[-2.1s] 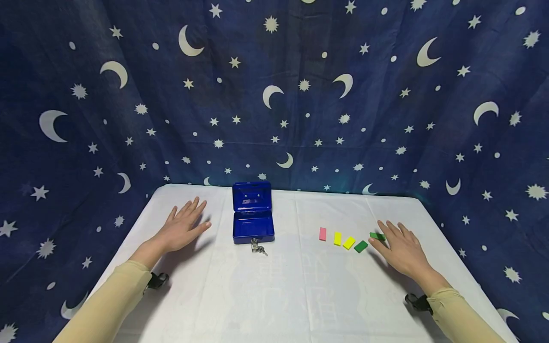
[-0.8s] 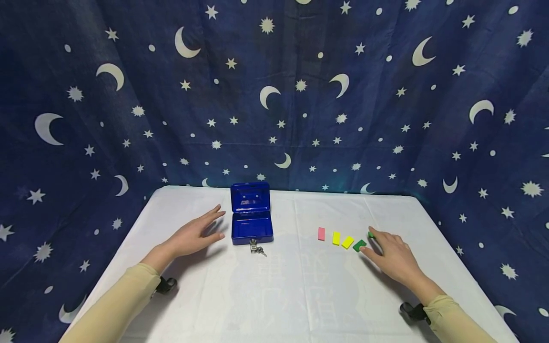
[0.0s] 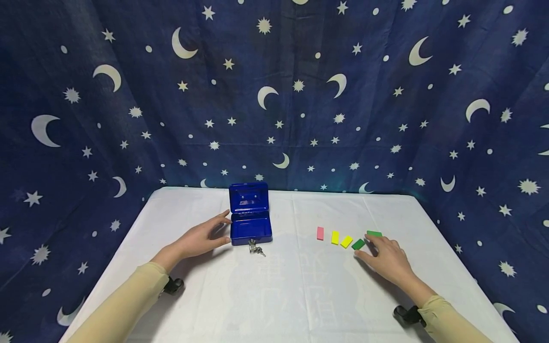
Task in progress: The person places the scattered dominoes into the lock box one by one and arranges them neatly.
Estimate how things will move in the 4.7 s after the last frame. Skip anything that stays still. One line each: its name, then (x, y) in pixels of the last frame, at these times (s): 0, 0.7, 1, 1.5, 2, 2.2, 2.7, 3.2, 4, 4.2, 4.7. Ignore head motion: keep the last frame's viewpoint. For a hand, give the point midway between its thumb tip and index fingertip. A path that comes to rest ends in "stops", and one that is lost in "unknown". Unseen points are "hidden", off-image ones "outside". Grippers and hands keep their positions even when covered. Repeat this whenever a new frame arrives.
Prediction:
green domino: (359, 244) (359, 244) (359, 245) (360, 245) (359, 244) (359, 244) (359, 244) (359, 244) (350, 231) (340, 226) (313, 218)
right hand: (365, 245) (365, 250) (364, 249) (367, 248) (367, 248) (367, 248) (366, 248) (366, 248) (355, 233) (345, 228) (317, 219)

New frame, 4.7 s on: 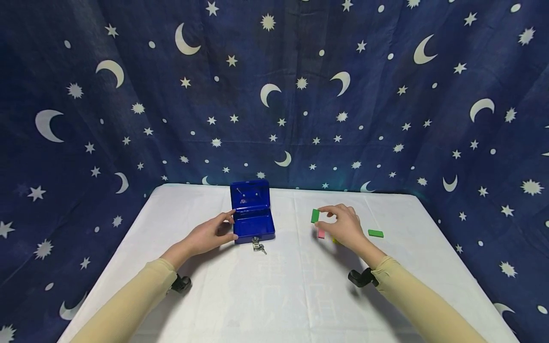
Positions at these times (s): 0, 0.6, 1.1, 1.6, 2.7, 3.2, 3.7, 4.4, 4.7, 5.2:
green domino: (315, 216) (288, 211) (272, 212) (259, 214) (241, 224) (239, 228) stops
right hand: (319, 218) (291, 213) (274, 214) (261, 215) (243, 226) (241, 229) (240, 229) (240, 229) (240, 229) (247, 222)

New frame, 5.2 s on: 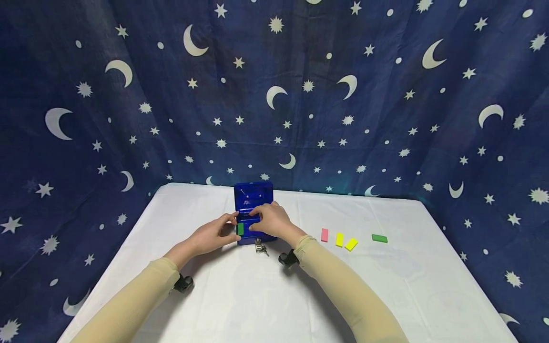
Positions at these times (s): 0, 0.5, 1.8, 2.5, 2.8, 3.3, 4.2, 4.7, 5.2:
right hand: (251, 223) (268, 218) (371, 219) (387, 239) (387, 243) (385, 243) stops

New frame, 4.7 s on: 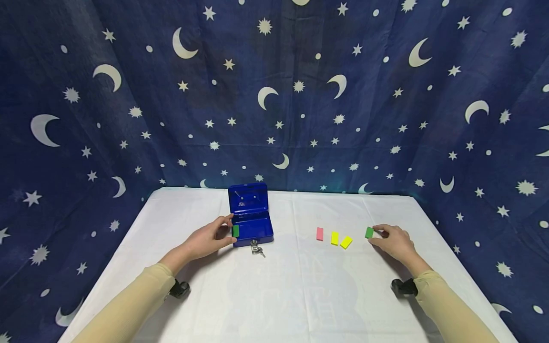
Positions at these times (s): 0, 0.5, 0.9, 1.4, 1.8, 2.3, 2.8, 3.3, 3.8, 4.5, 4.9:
green domino: (370, 232) (369, 233) (369, 233) (370, 232) (369, 232) (369, 232) (369, 232) (367, 224) (345, 218) (313, 218) (298, 219)
right hand: (376, 236) (377, 237) (377, 236) (376, 236) (376, 236) (376, 237) (376, 237) (372, 226) (351, 221) (317, 221) (302, 221)

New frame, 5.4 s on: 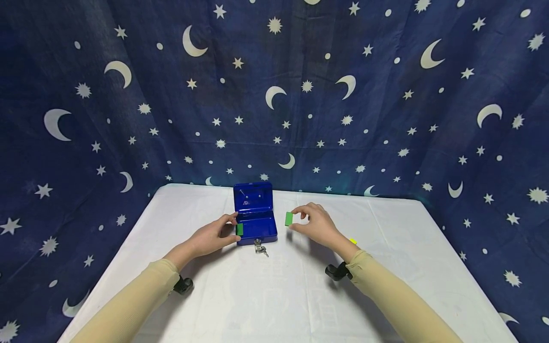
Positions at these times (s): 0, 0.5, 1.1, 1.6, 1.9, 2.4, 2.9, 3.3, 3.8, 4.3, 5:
green domino: (289, 219) (274, 221) (259, 223) (251, 223) (248, 223) (246, 226) stops
right hand: (292, 221) (277, 222) (262, 225) (254, 225) (251, 226) (250, 228) stops

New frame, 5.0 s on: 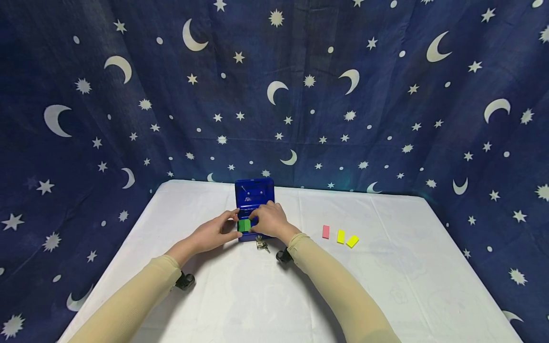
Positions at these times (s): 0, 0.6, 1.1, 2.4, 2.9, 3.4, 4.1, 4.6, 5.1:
right hand: (251, 227) (252, 222) (269, 216) (340, 226) (351, 239) (358, 244) stops

